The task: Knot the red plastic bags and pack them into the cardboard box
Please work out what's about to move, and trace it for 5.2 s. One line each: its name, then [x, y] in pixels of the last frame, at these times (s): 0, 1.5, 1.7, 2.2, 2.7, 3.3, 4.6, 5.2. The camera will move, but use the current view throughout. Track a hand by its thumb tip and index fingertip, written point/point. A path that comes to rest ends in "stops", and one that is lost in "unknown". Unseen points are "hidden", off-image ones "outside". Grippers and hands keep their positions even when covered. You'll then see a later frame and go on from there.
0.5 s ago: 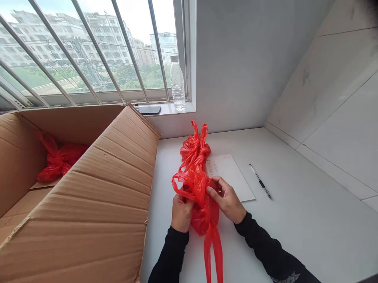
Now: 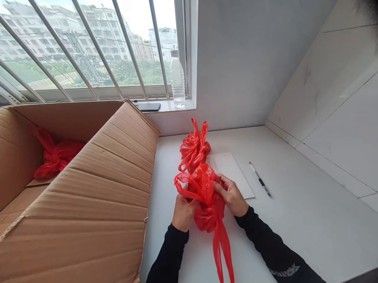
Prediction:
red plastic bag: [206, 198] [207, 202] [207, 201] [201, 198] [201, 193] [194, 187] [199, 184] [195, 182]
left hand: [207, 195]/[203, 184] [204, 196]/[205, 192] [205, 196]/[204, 190] [198, 190]/[198, 185] [196, 188]/[197, 183] [190, 190]/[190, 184] [202, 190]/[198, 181] [193, 185]/[188, 177]
right hand: [213, 182]/[209, 180] [211, 186]/[208, 183] [212, 184]/[211, 184] [210, 187]/[205, 177] [209, 191]/[206, 186] [210, 191]/[204, 179] [210, 194]/[207, 178] [210, 191]/[207, 186]

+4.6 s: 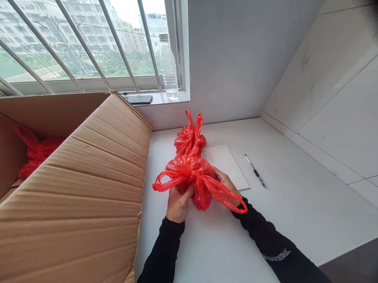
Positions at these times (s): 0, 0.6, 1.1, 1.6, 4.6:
red plastic bag: [193, 178] [189, 177] [192, 174] [192, 176] [55, 148]
left hand: [195, 184]/[191, 175] [187, 180]/[182, 172] [202, 189]/[193, 171] [199, 186]/[191, 175] [182, 186]/[181, 177]
right hand: [204, 188]/[201, 172] [203, 185]/[201, 180] [206, 178]/[204, 182] [203, 183]/[204, 189] unknown

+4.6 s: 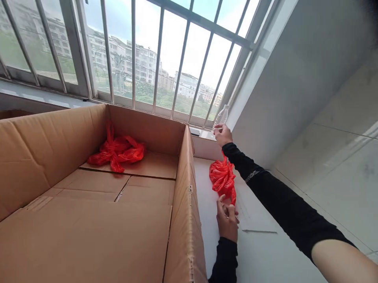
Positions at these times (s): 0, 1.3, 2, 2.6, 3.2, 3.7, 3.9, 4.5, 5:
red plastic bag: hidden [241, 213] [243, 213] [247, 219] [247, 219] [244, 215] [245, 216] [242, 211] [245, 208]
left hand: [232, 204]/[225, 197] [240, 200]/[238, 200] [239, 197]/[240, 193] [246, 202]/[243, 198] [247, 202]/[239, 192] [246, 201]/[238, 194] [245, 200]/[239, 195] [241, 196]/[235, 193] [247, 203]/[239, 193]

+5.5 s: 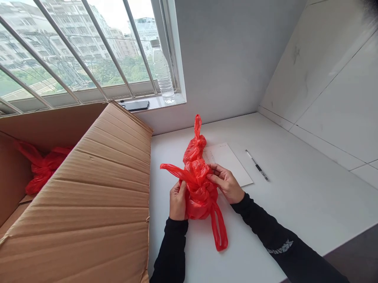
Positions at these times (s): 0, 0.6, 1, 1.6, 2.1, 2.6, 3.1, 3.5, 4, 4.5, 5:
red plastic bag: [198, 190] [190, 187] [196, 187] [198, 187] [190, 185] [190, 181] [194, 180] [191, 181] [194, 181] [190, 183] [193, 178]
left hand: [188, 181]/[191, 179] [186, 181]/[184, 174] [195, 186]/[190, 174] [201, 190]/[193, 173] [191, 185]/[183, 176] [195, 187]/[186, 175] [193, 185]/[188, 176] [193, 186]/[186, 177] [193, 184]/[188, 173] [194, 187]/[185, 177] [200, 189]/[191, 172]
right hand: [209, 175]/[205, 165] [205, 183]/[199, 173] [205, 181]/[199, 175] [206, 180]/[202, 176] [203, 186]/[196, 176] [205, 182]/[202, 168] [208, 177]/[203, 174] [206, 177]/[200, 174] [208, 177]/[201, 176] [204, 183]/[197, 180] [209, 176]/[202, 170]

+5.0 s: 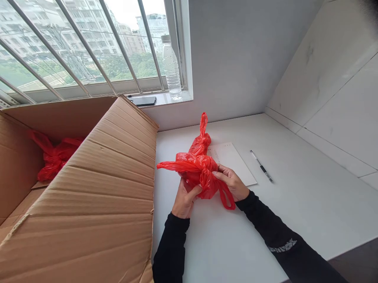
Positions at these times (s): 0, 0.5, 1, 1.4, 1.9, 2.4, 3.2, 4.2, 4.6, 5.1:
red plastic bag: [198, 174] [199, 172] [196, 172] [197, 171] [195, 170] [194, 169] [195, 170] [194, 166] [213, 172] [204, 161]
left hand: [204, 184]/[195, 167] [201, 183]/[192, 166] [201, 182]/[190, 167] [199, 180]/[191, 165] [190, 176]/[192, 169] [199, 180]/[192, 167] [201, 181]/[193, 169] [201, 183]/[196, 179] [214, 198]/[210, 184] [190, 210]/[180, 178]
right hand: [214, 172]/[207, 166] [213, 174]/[207, 168] [213, 173]/[207, 166] [213, 172]/[208, 167] [211, 177]/[206, 168] [207, 182]/[205, 170] [207, 178]/[208, 178] [219, 167]/[219, 166] [215, 179]/[215, 179] [181, 160]/[188, 157]

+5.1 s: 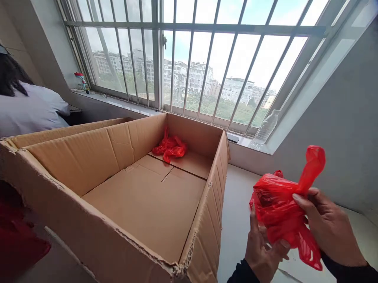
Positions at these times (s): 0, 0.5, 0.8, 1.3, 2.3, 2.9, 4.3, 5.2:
red plastic bag: [279, 208] [219, 143] [191, 152] stops
red plastic bag: [276, 175] [276, 175] [276, 175] [256, 194] [275, 231] [289, 241] [290, 245] [294, 252]
left hand: [290, 241]/[265, 207] [257, 223]/[245, 207] [252, 221]/[241, 206] [250, 213]/[241, 199] [268, 213]/[267, 213] [284, 224]/[277, 216] [282, 224]/[279, 219] [282, 225]/[279, 220]
right hand: [295, 195]/[295, 196] [211, 120]/[216, 129] [192, 125]/[198, 129] [263, 153]/[265, 153] [293, 218]/[278, 209] [292, 229]/[285, 216] [296, 228]/[288, 218] [300, 227]/[292, 220]

